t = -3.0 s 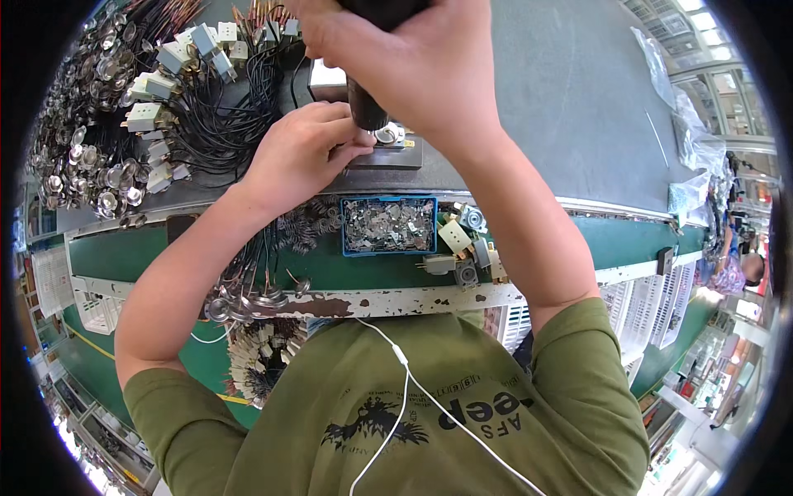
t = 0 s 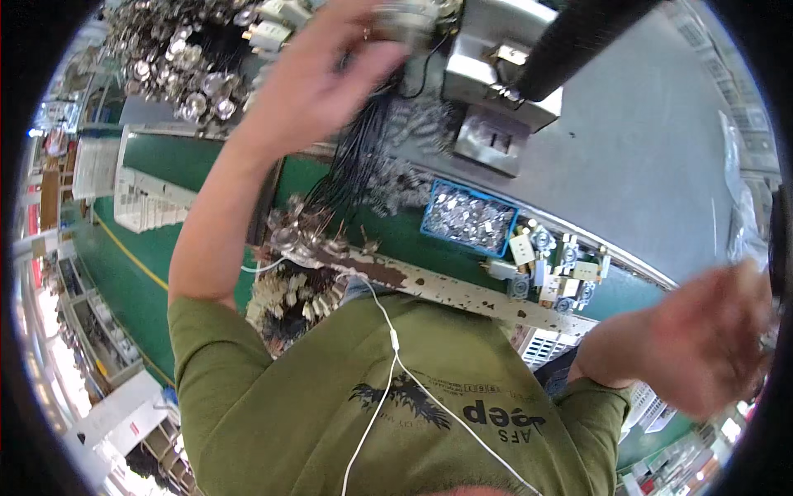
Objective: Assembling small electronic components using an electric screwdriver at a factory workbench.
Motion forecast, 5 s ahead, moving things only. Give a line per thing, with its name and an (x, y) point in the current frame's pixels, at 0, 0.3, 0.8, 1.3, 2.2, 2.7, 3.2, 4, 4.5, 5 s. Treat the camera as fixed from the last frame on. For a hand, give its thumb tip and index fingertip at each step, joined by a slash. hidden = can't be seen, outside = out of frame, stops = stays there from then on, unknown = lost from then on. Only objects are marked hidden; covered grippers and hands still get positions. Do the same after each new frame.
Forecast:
assembled thermostat with capillary tube: (406, 22) (333, 58) hidden hidden hidden hidden hidden hidden hidden hidden
grey and cream thermostat body: (603, 265) (603, 265) (603, 265) (603, 265) (610, 266) (602, 257) (615, 248) (498, 139) stops
small steel coil spring: hidden hidden hidden hidden hidden hidden hidden (438, 123) (448, 118) (446, 106)
left hand: (405, 72)/(429, 20) (334, 90)/(326, 37) (325, 103)/(326, 75) (423, 150)/(425, 135) (420, 142)/(433, 132) (415, 141)/(426, 130) (413, 125)/(430, 117) (430, 127)/(437, 114) (433, 118)/(440, 104) (434, 108)/(450, 68)

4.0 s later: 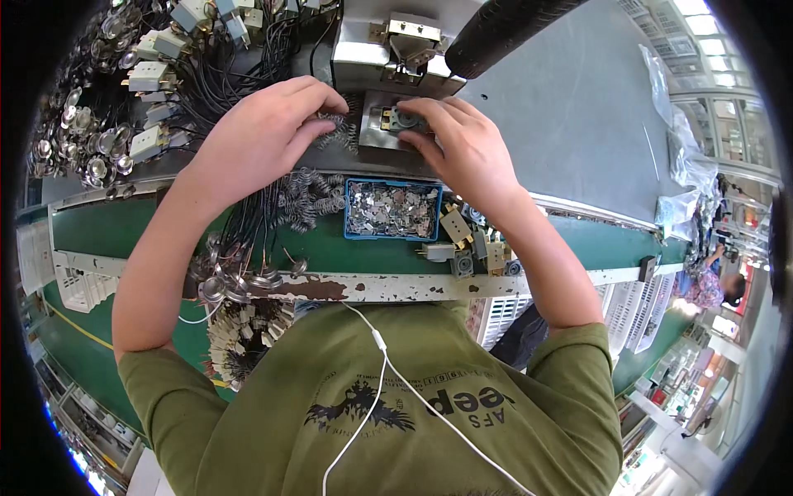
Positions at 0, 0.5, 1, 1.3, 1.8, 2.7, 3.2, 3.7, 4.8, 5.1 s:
black capillary tube with metal disc: (299, 265) (299, 265) (299, 265) (299, 265) (294, 260) (376, 154) (409, 158) (394, 162) (458, 154) (448, 151)
small steel coil spring: (332, 119) (341, 112) (333, 100) (296, 127) (252, 165) (321, 98) hidden hidden hidden hidden
left hand: (324, 126)/(329, 110) (324, 116)/(330, 99) (320, 106)/(332, 57) (277, 120)/(283, 94) (246, 174)/(255, 160) (310, 108)/(315, 91) (387, 115)/(388, 100) (389, 122)/(393, 108) (354, 151)/(386, 138) (352, 143)/(374, 123)
right hand: (405, 138)/(402, 104) (401, 135)/(401, 106) (355, 95)/(354, 69) (356, 141)/(350, 103) (283, 242)/(278, 212) (421, 217)/(403, 161) (424, 193)/(417, 158) (424, 203)/(412, 167) (450, 166)/(442, 136) (452, 147)/(420, 130)

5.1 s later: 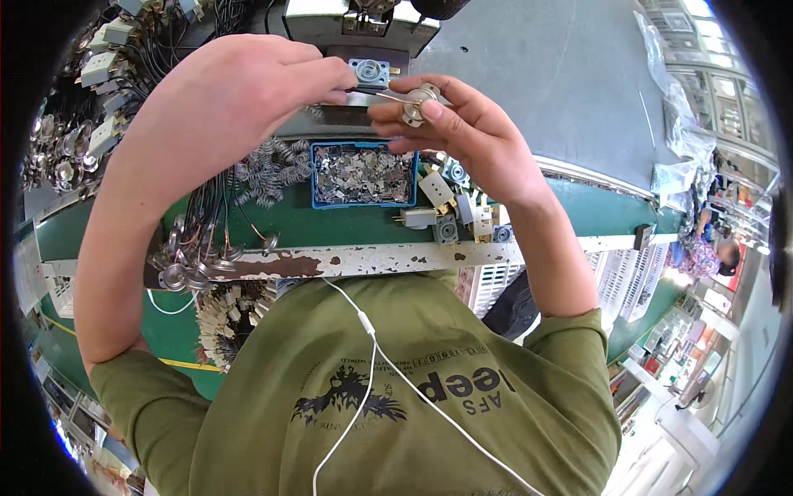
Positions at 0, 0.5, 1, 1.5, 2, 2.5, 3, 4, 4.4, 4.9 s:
black electric screwdriver: (440, 7) (440, 7) (440, 7) (440, 7) (440, 7) (440, 7) outside outside outside outside
black capillary tube with metal disc: (420, 104) (416, 124) (415, 87) (384, 120) (372, 135) (377, 61) (371, 70) stops
left hand: (309, 104)/(334, 79) (320, 133)/(326, 115) (317, 119)/(331, 101) (339, 136)/(327, 107) (341, 161)/(347, 130) (350, 79)/(377, 47) (349, 92)/(363, 63) (352, 95)/(362, 64) (350, 96)/(363, 65) (351, 95)/(370, 62)
right hand: (426, 101)/(390, 85) (430, 137)/(409, 98) (411, 110)/(405, 66) (388, 149)/(367, 107) (387, 159)/(369, 116) (411, 111)/(411, 62) unknown

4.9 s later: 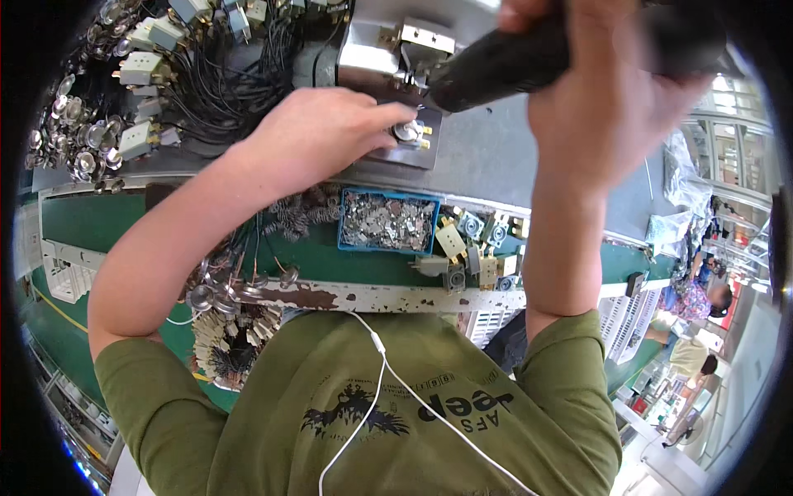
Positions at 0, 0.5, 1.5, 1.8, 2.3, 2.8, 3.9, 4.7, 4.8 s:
black electric screwdriver: (551, 52) (557, 87) (446, 114) (466, 122) (494, 134) (520, 147) hidden (633, 20) (624, 14)
left hand: (384, 144)/(404, 114) (383, 137)/(397, 110) (377, 135)/(388, 109) (347, 110)/(361, 85) (427, 81)/(460, 50) (461, 83)/(494, 49) (369, 217)/(372, 216) (379, 227)/(388, 218) (381, 226)/(390, 218)
right hand: outside outside (436, 11)/outside unknown

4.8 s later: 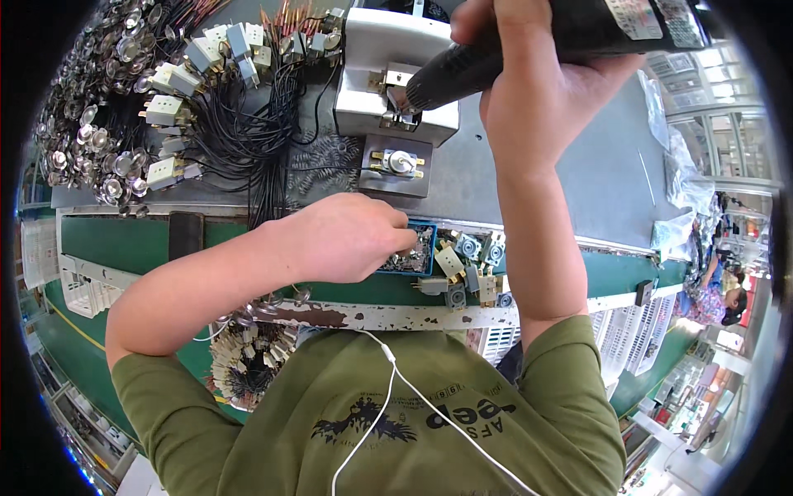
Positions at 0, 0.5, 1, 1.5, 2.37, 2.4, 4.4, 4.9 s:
black electric screwdriver: (558, 32) (431, 54) (466, 115) (443, 85) (387, 145) (387, 143) hidden (458, 108)
left hand: (382, 251)/(391, 244) (373, 242)/(381, 237) (376, 172)/(367, 166) (359, 175)/(365, 168) (372, 170)/(349, 152) (373, 171)/(350, 153) unknown
right hand: outside outside (410, 38)/outside (410, 42)/outside (321, 42)/outside (322, 44)/outside (525, 256)/(525, 233) (530, 253)/(536, 228)

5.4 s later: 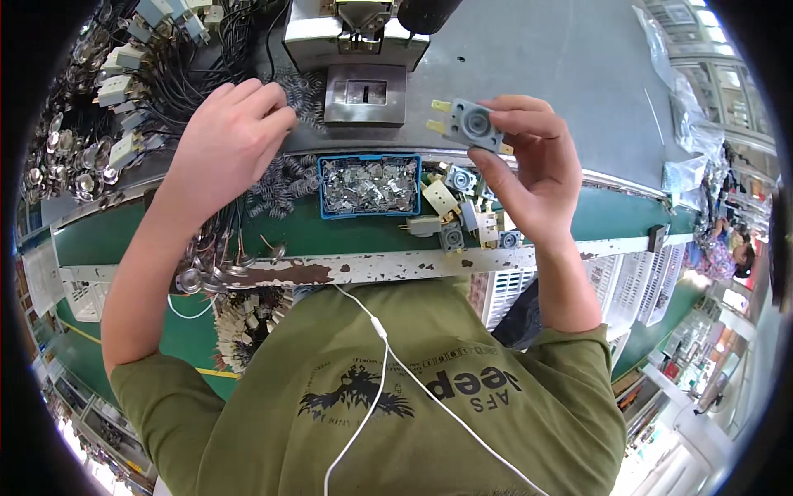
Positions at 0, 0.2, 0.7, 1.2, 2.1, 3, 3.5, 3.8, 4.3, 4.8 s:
grey and cream thermostat body: (475, 125) (422, 103) (398, 98) (370, 93) stops
black capillary tube with metal disc: (276, 250) (276, 250) (276, 250) (276, 250) (276, 250) (276, 250) (270, 247) (282, 254) (331, 215) (376, 121)
small steel coil spring: hidden (279, 103) (270, 95) (272, 97) (249, 86) (216, 137) (236, 107) (248, 92) (267, 70) (342, 81)
left hand: (273, 133)/(275, 128) (267, 110)/(265, 97) (261, 103)/(265, 86) (263, 108)/(268, 91) (245, 99)/(249, 80) (209, 148)/(220, 125) (216, 209)/(226, 200) (213, 203)/(223, 192) (264, 84)/(267, 68) (339, 90)/(339, 71)
right hand: (473, 158)/(494, 118) (439, 133)/(445, 106) (411, 120)/(404, 93) (386, 114)/(383, 85) (378, 106)/(370, 71) (388, 102)/(376, 85) (246, 213)/(257, 203) (256, 185)/(259, 179) (323, 235)/(305, 210) (414, 153)/(388, 125)

